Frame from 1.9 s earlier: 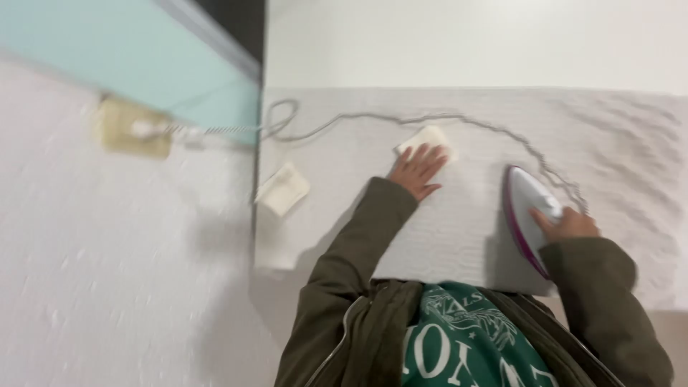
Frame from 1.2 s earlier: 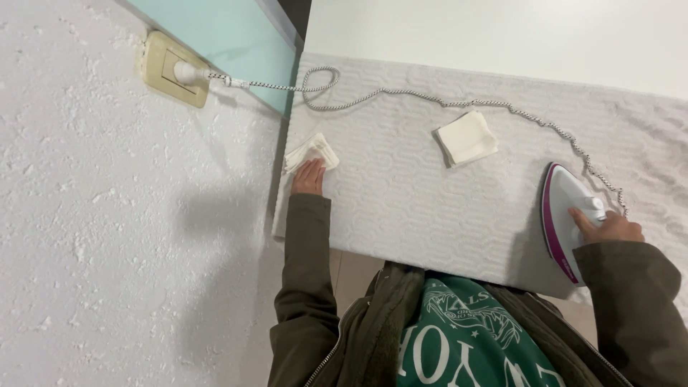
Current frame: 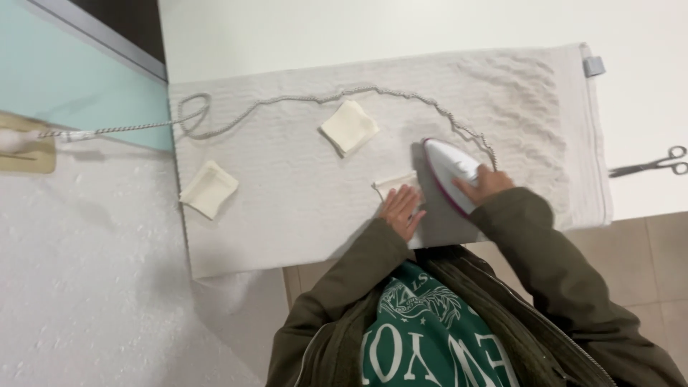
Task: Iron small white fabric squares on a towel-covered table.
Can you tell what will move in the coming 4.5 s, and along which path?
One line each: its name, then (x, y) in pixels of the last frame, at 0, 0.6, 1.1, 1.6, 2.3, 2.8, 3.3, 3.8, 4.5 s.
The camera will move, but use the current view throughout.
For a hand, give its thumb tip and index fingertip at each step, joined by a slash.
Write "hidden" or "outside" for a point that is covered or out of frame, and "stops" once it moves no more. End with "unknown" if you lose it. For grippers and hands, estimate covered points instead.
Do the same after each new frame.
white and purple iron: (457, 177) (428, 191) (423, 182) (423, 182) (413, 166) (417, 173) (417, 179) (419, 177) (425, 182)
left hand: (419, 212)/(417, 196) (401, 209)/(398, 187) (395, 209)/(393, 186) (397, 205)/(394, 181) (394, 194)/(390, 170) (396, 201)/(392, 176) stops
right hand: (456, 180)/(485, 179) (428, 192)/(444, 198) (425, 189)/(444, 193) (422, 185)/(441, 189) (412, 170)/(431, 173) (415, 178)/(432, 180) (415, 179)/(434, 185) (421, 182)/(441, 187) (425, 182)/(446, 188)

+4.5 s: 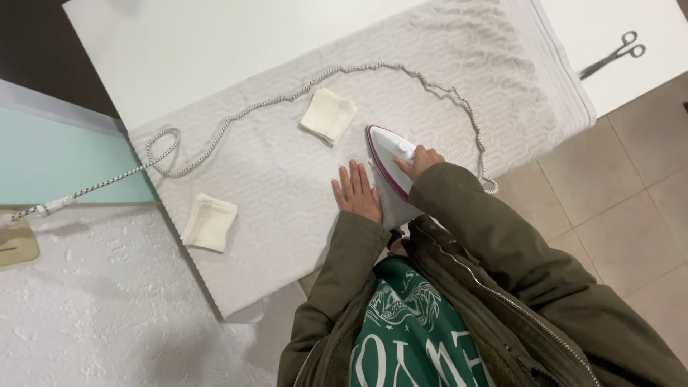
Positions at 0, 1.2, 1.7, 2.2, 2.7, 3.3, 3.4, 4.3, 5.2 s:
white and purple iron: (394, 159) (401, 152) (406, 149) (412, 150) (417, 149) (416, 148) (420, 150) (450, 142) (395, 149)
left hand: (374, 188)/(358, 163) (392, 182)/(376, 157) (393, 183)/(376, 156) (393, 182)/(377, 157) (393, 183)/(377, 157) (393, 183)/(377, 156) (393, 183)/(377, 156) (382, 163)/(372, 154) (385, 195)/(384, 179)
right hand: (394, 160)/(418, 158) (401, 155)/(426, 153) (406, 149)/(430, 148) (411, 146)/(436, 148) (415, 146)/(440, 147) (416, 146)/(440, 149) (417, 145)/(442, 147) (453, 138)/(473, 145) (397, 156)/(419, 147)

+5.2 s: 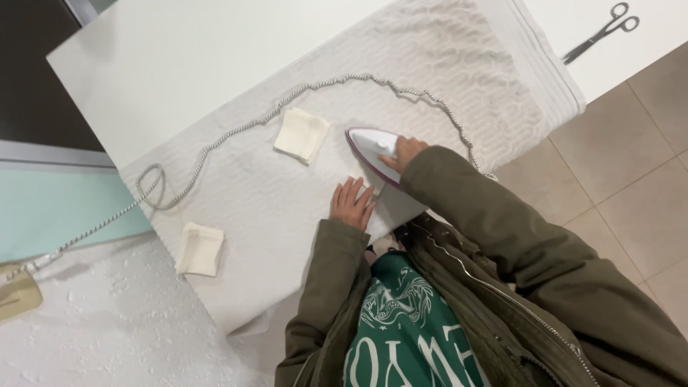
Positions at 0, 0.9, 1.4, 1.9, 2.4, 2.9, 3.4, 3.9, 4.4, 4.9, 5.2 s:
white and purple iron: (380, 154) (373, 161) (390, 152) (413, 133) (423, 135) (435, 133) (437, 129) (428, 133) (416, 136) (375, 165) (371, 170)
small white fabric square: (372, 181) (370, 177) (369, 175) (374, 168) (339, 180) (267, 182) stops
small white fabric square: (201, 249) (201, 249) (201, 249) (201, 249) (201, 249) (201, 249) (199, 239) (256, 197) (353, 185) stops
left hand: (373, 201)/(370, 186) (354, 194)/(353, 184) (359, 196)/(364, 180) (366, 171)/(354, 162) (336, 178)/(325, 165) (257, 193)/(244, 181) (226, 238)/(217, 235) (264, 203)/(261, 198) (390, 198)/(381, 177) (355, 204)/(356, 190) (358, 205)/(356, 191)
right hand: (381, 161)/(404, 149) (375, 170)/(398, 164) (389, 155)/(416, 146) (410, 130)/(436, 128) (418, 130)/(444, 131) (426, 127)/(455, 125) (430, 122)/(460, 122) (421, 126)/(450, 121) (411, 130)/(438, 130) (377, 170)/(398, 166) (374, 174)/(394, 164)

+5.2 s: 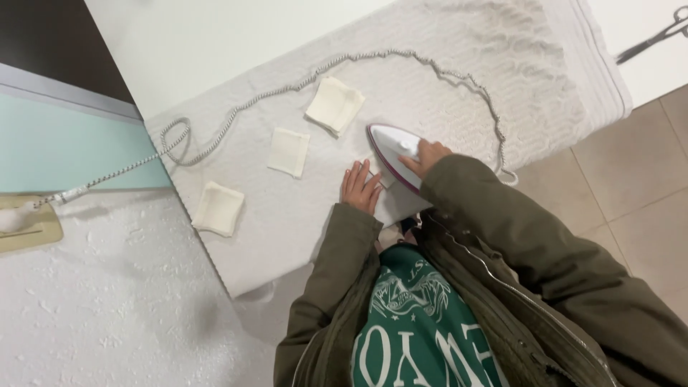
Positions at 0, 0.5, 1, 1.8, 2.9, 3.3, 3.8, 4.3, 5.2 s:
white and purple iron: (398, 155) (393, 162) (388, 161) (387, 158) (396, 148) (403, 148) (407, 144) (417, 146) (391, 166)
small white fabric square: (382, 172) (371, 171) hidden hidden (380, 167) (381, 168) (382, 164) (385, 164) (397, 147)
left hand: (380, 189)/(381, 174) (359, 179)/(364, 172) (358, 183)/(364, 172) (359, 183)/(365, 171) (372, 185)/(374, 175) (371, 186)/(374, 176) (369, 185)/(373, 176) (368, 186)/(373, 175) (350, 186)/(352, 174)
right hand: (401, 159)/(421, 152) (396, 169)/(418, 163) (390, 167)/(414, 161) (389, 165)/(411, 161) (399, 153)/(423, 150) (405, 152)/(429, 146) (408, 147)/(433, 141) (418, 148)/(442, 146) (394, 171)/(417, 164)

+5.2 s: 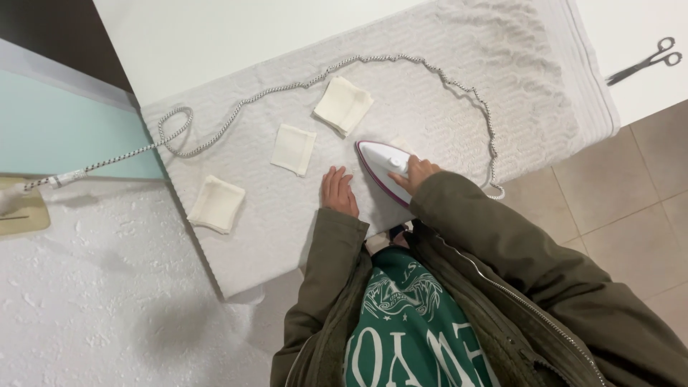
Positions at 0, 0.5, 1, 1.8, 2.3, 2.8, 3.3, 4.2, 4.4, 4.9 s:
white and purple iron: (388, 171) (390, 175) (391, 166) (420, 148) (439, 140) (395, 151) (391, 165) (386, 166) (387, 167) (391, 157)
small white fabric square: (394, 153) (394, 153) (391, 157) (384, 165) (389, 147) (389, 172) hidden hidden hidden hidden
left hand: (347, 188)/(350, 176) (346, 187)/(348, 176) (365, 189)/(348, 168) (376, 159)/(366, 158) (381, 165)/(395, 149) (379, 194)/(382, 183) (368, 188)/(367, 182) stops
right hand: (390, 176)/(413, 170) (393, 180)/(415, 172) (394, 170)/(419, 166) (420, 149)/(446, 149) (440, 144)/(467, 144) (399, 156)/(421, 150) (394, 172)/(414, 158) (389, 172)/(412, 160) (390, 173)/(414, 163) (394, 161)/(418, 158)

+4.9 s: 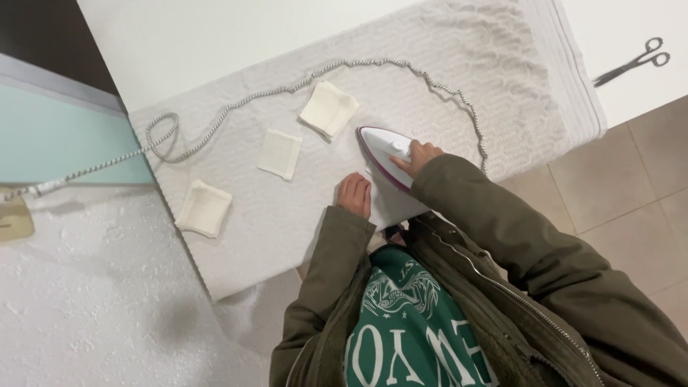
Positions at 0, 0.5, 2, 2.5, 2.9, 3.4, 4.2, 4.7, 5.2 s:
white and purple iron: (388, 156) (418, 146) (455, 148) (455, 143) (450, 143) (418, 149) (376, 170) stops
small white fabric square: hidden (387, 164) (280, 160) (270, 156) stops
small white fabric square: (203, 209) (203, 209) (203, 209) (207, 210) (254, 187) (378, 170) hidden hidden hidden
left hand: (368, 187)/(367, 184) (379, 168)/(366, 157) (270, 163)/(260, 151) (208, 200)/(200, 195) (252, 196)/(242, 189) (362, 168)/(353, 156) (351, 187)/(352, 179) stops
right hand: (391, 161)/(415, 157) (419, 145)/(445, 144) (451, 143)/(477, 146) (450, 138)/(478, 137) (446, 136)/(474, 137) (426, 159)/(444, 156) (378, 175)/(401, 169) stops

